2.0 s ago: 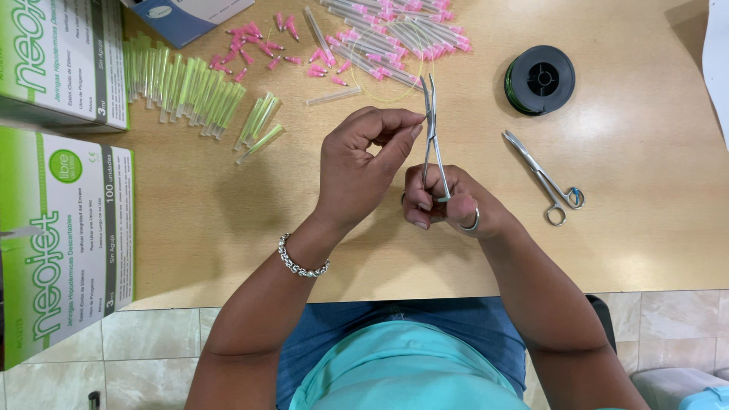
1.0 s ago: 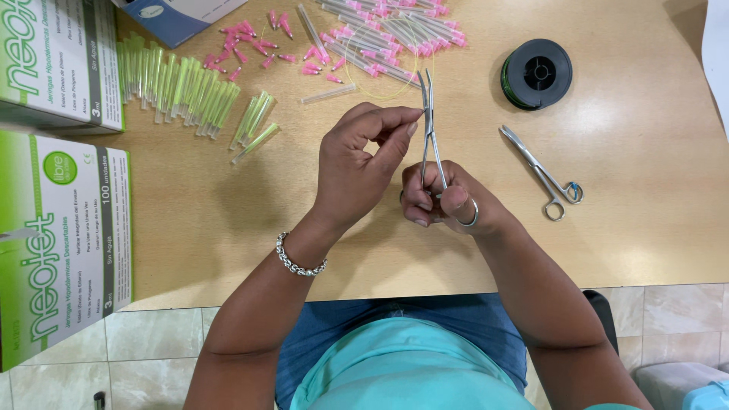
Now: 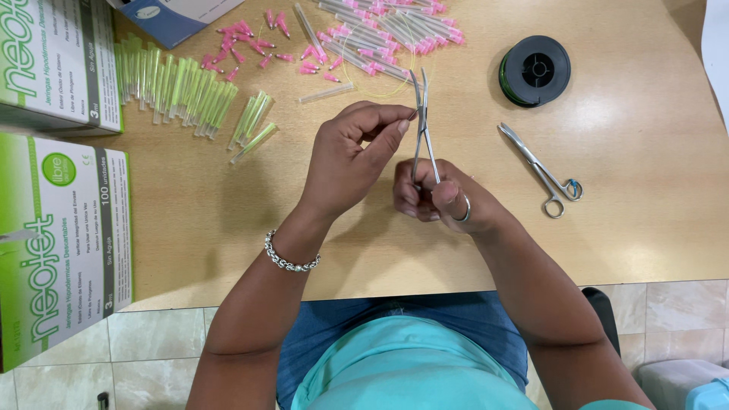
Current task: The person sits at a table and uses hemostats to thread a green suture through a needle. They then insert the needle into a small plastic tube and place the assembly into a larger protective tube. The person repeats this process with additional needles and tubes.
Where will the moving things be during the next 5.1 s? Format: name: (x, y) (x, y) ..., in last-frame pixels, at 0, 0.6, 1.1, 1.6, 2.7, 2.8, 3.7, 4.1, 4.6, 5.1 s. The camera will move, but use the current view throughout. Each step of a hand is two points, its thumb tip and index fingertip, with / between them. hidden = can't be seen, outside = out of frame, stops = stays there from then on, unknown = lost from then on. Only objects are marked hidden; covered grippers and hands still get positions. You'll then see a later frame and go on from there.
curved steel hemostat: (423, 131) (420, 133) (415, 136) (413, 139) (435, 157) (430, 158) (428, 156) (424, 155) (420, 156) (422, 162)
needle with green suture thread: (416, 112) (415, 119) (407, 118) (405, 121) (382, 105) (385, 107) (390, 109) stops
left hand: (402, 121)/(411, 111) (409, 126)/(414, 117) (403, 125)/(408, 117) (400, 129)/(405, 124) (378, 112)/(381, 103) (379, 115)/(386, 107) stops
right hand: (454, 185)/(410, 200) (459, 180)/(405, 199) (458, 174)/(424, 208) (453, 175)/(421, 213) (422, 216)/(448, 199) (419, 219)/(446, 200) (413, 213)/(444, 196) (409, 208)/(435, 200) (402, 208)/(428, 199) (403, 216)/(424, 194)

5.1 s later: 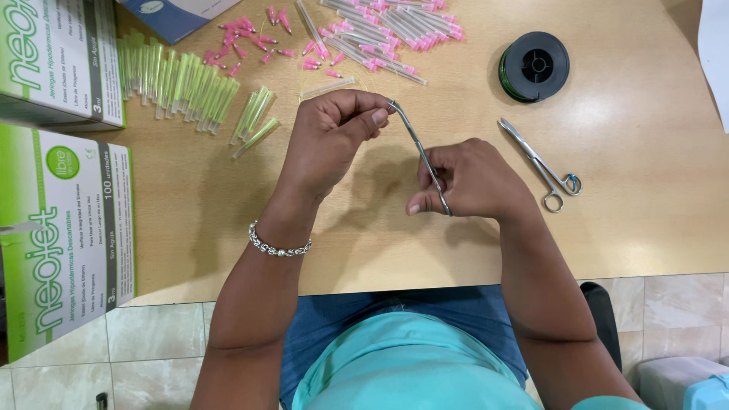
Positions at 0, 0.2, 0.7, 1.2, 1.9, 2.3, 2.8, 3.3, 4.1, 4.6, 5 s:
curved steel hemostat: (424, 156) (451, 168) (442, 196) (479, 205) stops
needle with green suture thread: (391, 107) (390, 104) (388, 105) (409, 138) (409, 137) (388, 135) (418, 143) (425, 151) (424, 141) (423, 135) (406, 105)
left hand: (386, 112)/(392, 105) (382, 111)/(390, 101) (384, 112)/(390, 100) (409, 144)/(410, 142) (411, 133)/(419, 122) (387, 94)/(390, 88) (419, 148)/(434, 121) (419, 167)/(439, 137) (410, 157)/(428, 131) (402, 152)/(423, 128) (402, 126)/(411, 85)
right hand: (405, 210)/(426, 188) (428, 232)/(452, 169) (464, 238)/(472, 176) (423, 120)/(421, 130) (430, 111)/(431, 115) (408, 135)/(411, 131) (432, 119)/(432, 116) (449, 113)/(441, 113) (442, 125)/(435, 124) (446, 122)/(433, 124) (422, 139)/(413, 138)

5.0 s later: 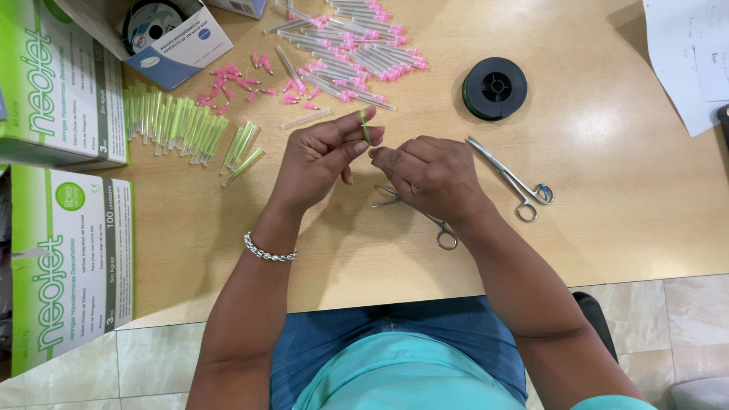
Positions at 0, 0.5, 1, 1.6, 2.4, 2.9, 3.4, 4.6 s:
needle with green suture thread: (366, 128) (385, 139) (385, 159) (380, 177) (389, 143) (374, 163) (370, 159) (389, 136)
clear plastic tube: (305, 118) (305, 118) (305, 118) (305, 118) (305, 118) (305, 118) (305, 118) (331, 125)
left hand: (365, 147)/(369, 111) (378, 155)/(388, 139) (386, 180)/(395, 151) (386, 188)/(388, 155) (379, 152)/(377, 142) (383, 165)/(380, 160) (375, 164)/(372, 154) (329, 122)/(330, 122)
right hand: (382, 157)/(376, 156) (396, 139)/(393, 145) (394, 168)/(385, 117) (381, 176)/(380, 168) (400, 133)/(400, 135) (367, 178)/(365, 137) (373, 164)/(369, 160) (396, 127)/(396, 132)

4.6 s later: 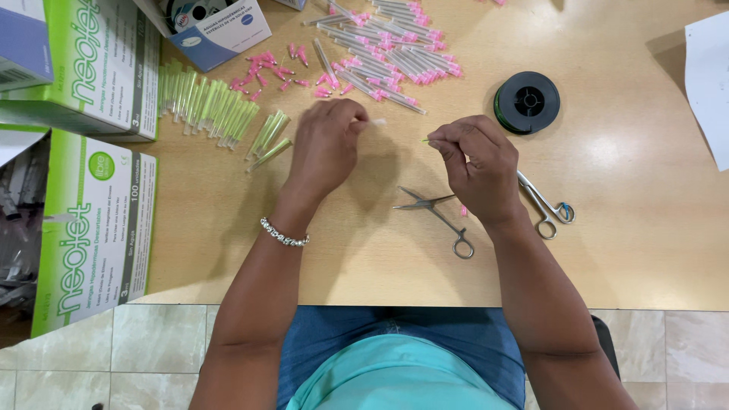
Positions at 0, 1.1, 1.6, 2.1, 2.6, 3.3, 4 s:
needle with green suture thread: (427, 140) (418, 144) (419, 144) (429, 146) (409, 152) (422, 165) (424, 174)
clear plastic tube: (367, 123) (406, 146) (408, 145) (410, 145) (411, 154) (413, 165) hidden
left hand: (363, 120)/(364, 120) (402, 146)/(407, 144) (402, 144)/(405, 147) (391, 144)/(417, 145) (410, 151)/(417, 144) (416, 168)/(415, 164) (415, 176)/(414, 172)
right hand: (435, 132)/(434, 137) (432, 137)/(433, 141) (427, 142)/(431, 143) (412, 158)/(424, 122) (424, 149)/(424, 137) (412, 176)/(414, 155) (413, 185)/(405, 162)

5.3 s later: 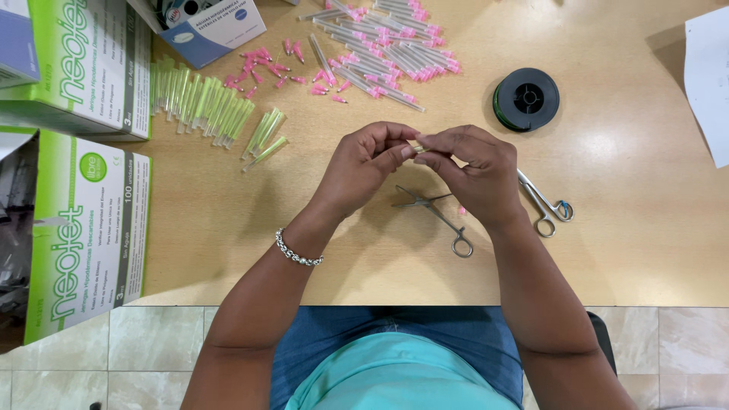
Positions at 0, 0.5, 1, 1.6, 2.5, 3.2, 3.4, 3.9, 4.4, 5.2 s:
hypodermic needle with pink hub: (325, 64) (325, 64) (325, 64) (325, 64) (325, 58) (415, 139) (409, 147) (441, 130) (475, 111) (387, 164)
clear plastic needle cap: (320, 55) (320, 55) (320, 55) (320, 55) (321, 52) (403, 139) hidden hidden hidden hidden
left hand: (412, 148)/(416, 134) (413, 147)/(421, 132) (412, 141)/(421, 128) (293, 90)/(298, 88) (327, 67)/(313, 56) (413, 143)/(413, 131) (409, 159)/(415, 141) (409, 163)/(411, 166) (372, 143)/(382, 147) (359, 147)/(363, 136)
right hand: (418, 149)/(421, 139) (421, 144)/(423, 142) (424, 136)/(433, 134) (441, 135)/(437, 117) (433, 142)/(419, 136) (436, 141)/(429, 133) (425, 139)/(413, 139) (428, 139)/(425, 132) (526, 105)/(526, 82) (406, 168)/(403, 153)

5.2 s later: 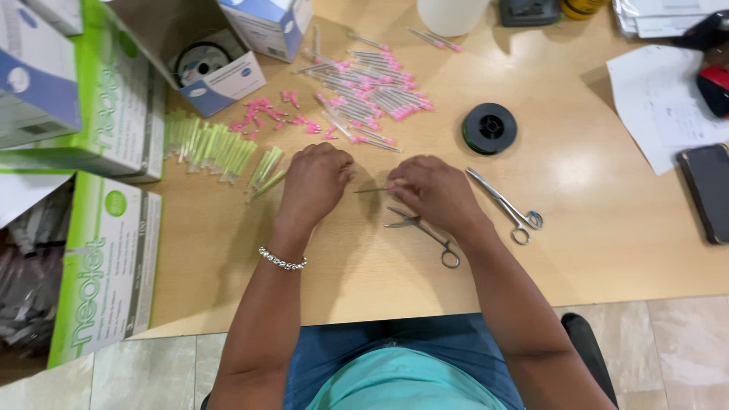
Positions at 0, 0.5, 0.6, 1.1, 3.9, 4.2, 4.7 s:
black spool of green thread: (489, 129) (489, 119) (485, 118) (466, 178) (542, 202) (550, 185) (529, 119)
left hand: (349, 176)/(352, 166) (380, 162)/(377, 150) (392, 163)/(386, 142) (427, 187)/(441, 175) (490, 107)/outside (505, 210)/(506, 195) (470, 151)/(468, 151)
right hand: (392, 190)/(388, 177) (467, 140)/(519, 91) (462, 146)/(520, 89) (451, 202)/(518, 138) (499, 220)/(539, 199) (508, 199)/(549, 184) (509, 136)/(539, 123)

